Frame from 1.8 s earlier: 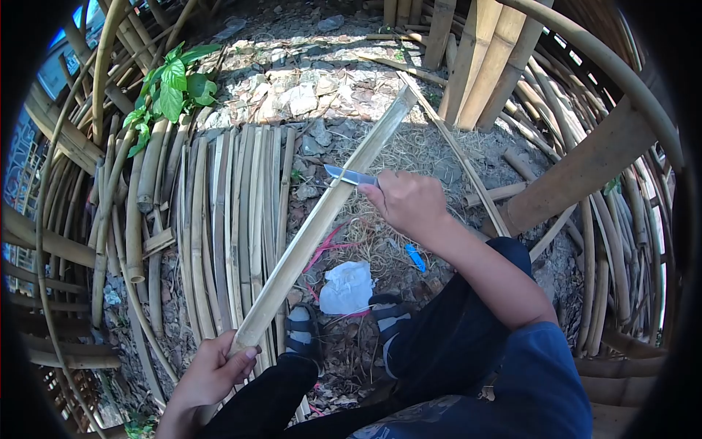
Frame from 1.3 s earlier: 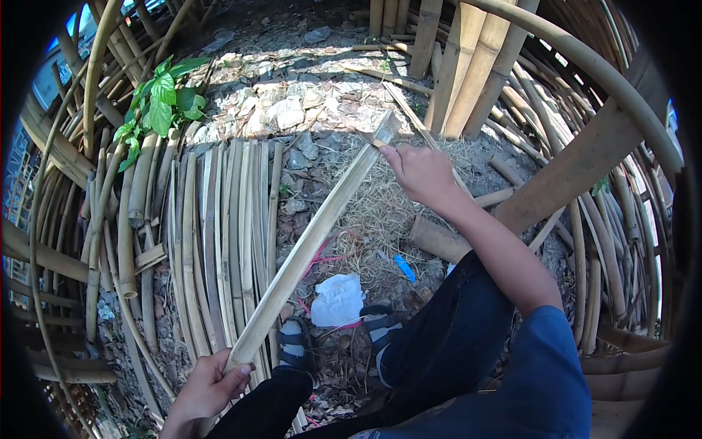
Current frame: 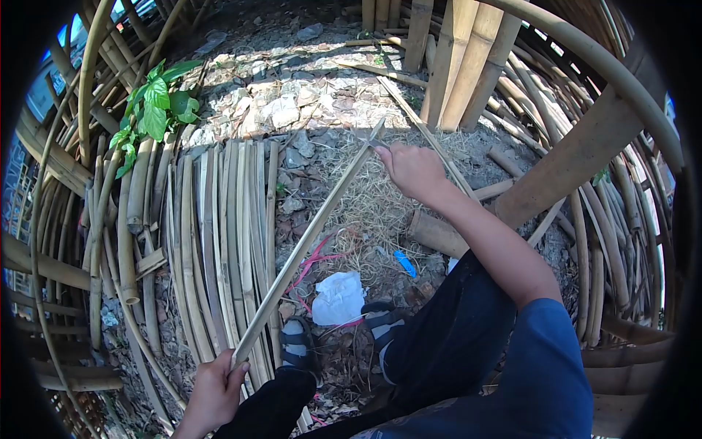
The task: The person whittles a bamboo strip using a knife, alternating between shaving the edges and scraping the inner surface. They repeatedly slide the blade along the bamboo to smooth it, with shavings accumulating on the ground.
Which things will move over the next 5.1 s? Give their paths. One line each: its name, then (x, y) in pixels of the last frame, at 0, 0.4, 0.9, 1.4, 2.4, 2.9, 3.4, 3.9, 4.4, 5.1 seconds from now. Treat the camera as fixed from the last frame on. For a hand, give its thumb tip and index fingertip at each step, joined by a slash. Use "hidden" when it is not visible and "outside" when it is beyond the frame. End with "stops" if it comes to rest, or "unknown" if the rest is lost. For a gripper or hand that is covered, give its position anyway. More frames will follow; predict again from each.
split bamboo strip: (293, 264) (266, 241) (284, 245) (283, 249) (297, 262) (292, 253) stops
knife with green handle: (388, 148) (433, 127) (364, 161) (378, 141) (450, 121) (432, 153) (460, 143) (455, 218) (463, 216) (474, 204)
left hand: (244, 367)/(236, 377) (230, 363)/(230, 369) (243, 370)/(241, 376) (242, 371)/(241, 371) (245, 366)/(240, 378) (247, 359)/(245, 373) (251, 359)/(249, 370) (252, 344)/(250, 355) (255, 340)/(251, 351) (255, 338)/(253, 349)
right hand: (380, 148)/(399, 161) (435, 118)/(436, 144) (355, 164)/(377, 168) (372, 146)/(388, 155) (448, 109)/(440, 137) (444, 134)/(418, 168) (463, 128)/(454, 132) (460, 211)/(462, 215) (474, 205)/(476, 210) (487, 197)/(483, 202)

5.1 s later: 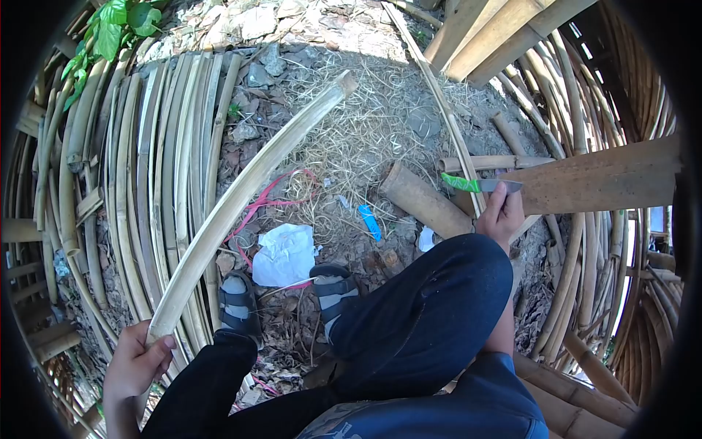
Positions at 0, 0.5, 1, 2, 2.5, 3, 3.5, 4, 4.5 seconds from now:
split bamboo strip: (220, 218) (223, 217) (225, 220) (224, 218) (228, 220) (223, 206) (166, 241) (133, 277) (134, 275)
knife with green handle: (480, 185) (446, 193) (478, 193) (458, 201) (482, 193) (512, 185) (547, 151) (285, 283) (238, 277)
left hand: (171, 336)/(171, 347) (172, 342)/(170, 352) (172, 341)/(170, 350) (171, 340)/(171, 351) (176, 345)/(175, 356) (168, 339)/(166, 349) (152, 348)/(158, 361) (138, 343)/(146, 356) (121, 302)/(149, 338)
right hand: (500, 183)/(493, 188) (457, 194)/(457, 198) (491, 189)/(487, 198) (482, 190)/(482, 200) (503, 189)/(499, 198) (541, 180)/(530, 189) (566, 52)/(539, 60) (300, 217)/(251, 287) (243, 265)/(242, 288)

